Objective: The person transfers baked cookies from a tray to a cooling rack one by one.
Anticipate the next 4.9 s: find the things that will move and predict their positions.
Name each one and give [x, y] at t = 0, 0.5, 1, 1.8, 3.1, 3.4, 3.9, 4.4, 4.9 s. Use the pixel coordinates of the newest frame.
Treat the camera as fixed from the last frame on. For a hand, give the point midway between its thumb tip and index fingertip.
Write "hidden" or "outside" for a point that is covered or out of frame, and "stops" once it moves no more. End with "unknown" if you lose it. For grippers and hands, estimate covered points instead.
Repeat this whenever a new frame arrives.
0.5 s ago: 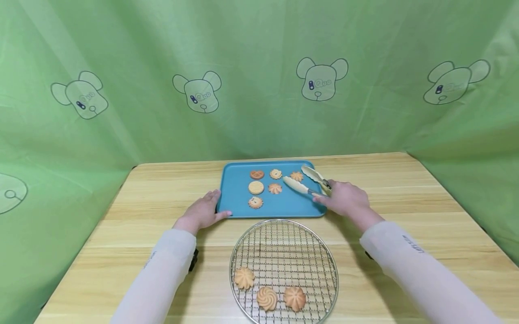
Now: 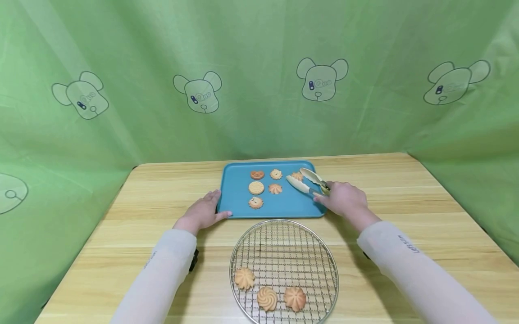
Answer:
metal tongs with cream tips: [313, 186] [313, 187] [315, 187] [314, 200] [288, 233] [284, 240] [282, 247] stops
golden star-shaped cookie: [297, 176] [297, 176] [298, 175] [290, 188] [258, 226] [253, 237] [250, 247] [250, 250] [252, 252]
right hand: [332, 189] [332, 189] [337, 190] [336, 202] [312, 233] [307, 241] [307, 247] stops

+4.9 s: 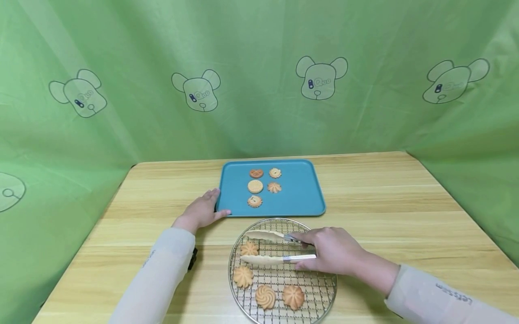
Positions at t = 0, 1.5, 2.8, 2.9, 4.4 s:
metal tongs with cream tips: [281, 249] [289, 211] [298, 198] [298, 197] [295, 194]
right hand: [304, 248] [313, 214] [319, 199] [319, 198] [314, 195]

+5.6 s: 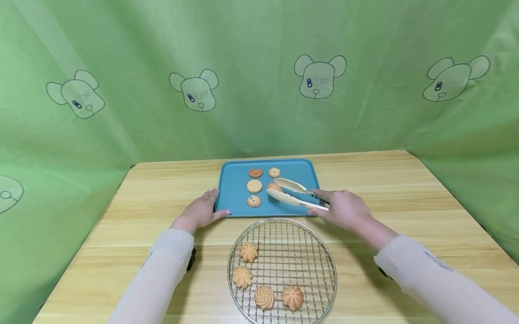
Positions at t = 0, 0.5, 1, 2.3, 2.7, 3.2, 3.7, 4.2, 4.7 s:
metal tongs with cream tips: [300, 196] [304, 209] [303, 223] [303, 253] [302, 254] [302, 254] [302, 241] [296, 225] [289, 211]
orange star-shaped cookie: [275, 188] [273, 201] [268, 220] [266, 262] [267, 265] stops
right hand: [321, 200] [325, 210] [326, 223] [324, 248] [322, 250] [323, 250] [321, 238] [316, 223] [310, 211]

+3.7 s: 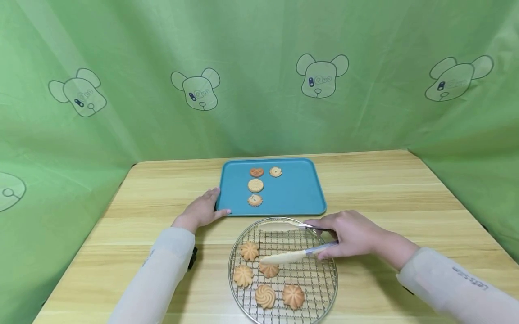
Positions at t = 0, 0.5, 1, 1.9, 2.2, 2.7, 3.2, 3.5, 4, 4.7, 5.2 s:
metal tongs with cream tips: [303, 240] [298, 224] [290, 210] [283, 203] [283, 203] [281, 203] [280, 203] [281, 201] [287, 204] [303, 217] [317, 227]
lion-face cookie: [255, 201] [255, 201] [255, 201] [255, 201] [255, 201] [255, 201] [255, 199] [255, 196] [258, 200] [269, 215] [279, 228]
right hand: [323, 238] [317, 222] [311, 211] [302, 203] [302, 204] [301, 204] [300, 203] [301, 202] [310, 205] [326, 217] [338, 226]

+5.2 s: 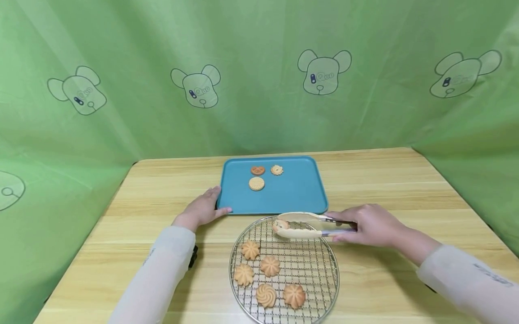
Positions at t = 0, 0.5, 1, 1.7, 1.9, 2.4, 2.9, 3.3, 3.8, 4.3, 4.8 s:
metal tongs with cream tips: [319, 227] [329, 237] [335, 248] [338, 254] [338, 254] [337, 252] [326, 227] [316, 215] [308, 199] [304, 187] [303, 182]
lion-face cookie: [281, 227] [289, 241] [295, 258] [299, 267] stops
right hand: [341, 226] [351, 236] [356, 245] [358, 251] [358, 252] [357, 248] [344, 227] [334, 215] [328, 201] [324, 189] [322, 183]

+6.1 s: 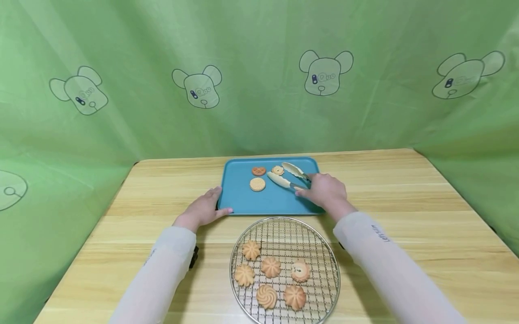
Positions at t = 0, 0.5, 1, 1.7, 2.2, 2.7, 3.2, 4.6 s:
metal tongs with cream tips: [296, 180] [294, 180] [295, 181] [305, 181] [313, 189] [319, 199] [330, 211] [351, 240]
pale animal-face cookie: [278, 170] [277, 171] [278, 170] [283, 168] [288, 175] [291, 185] [298, 198] [309, 236]
right hand: [315, 182] [312, 183] [314, 182] [324, 184] [334, 194] [340, 203] [353, 215] [373, 242]

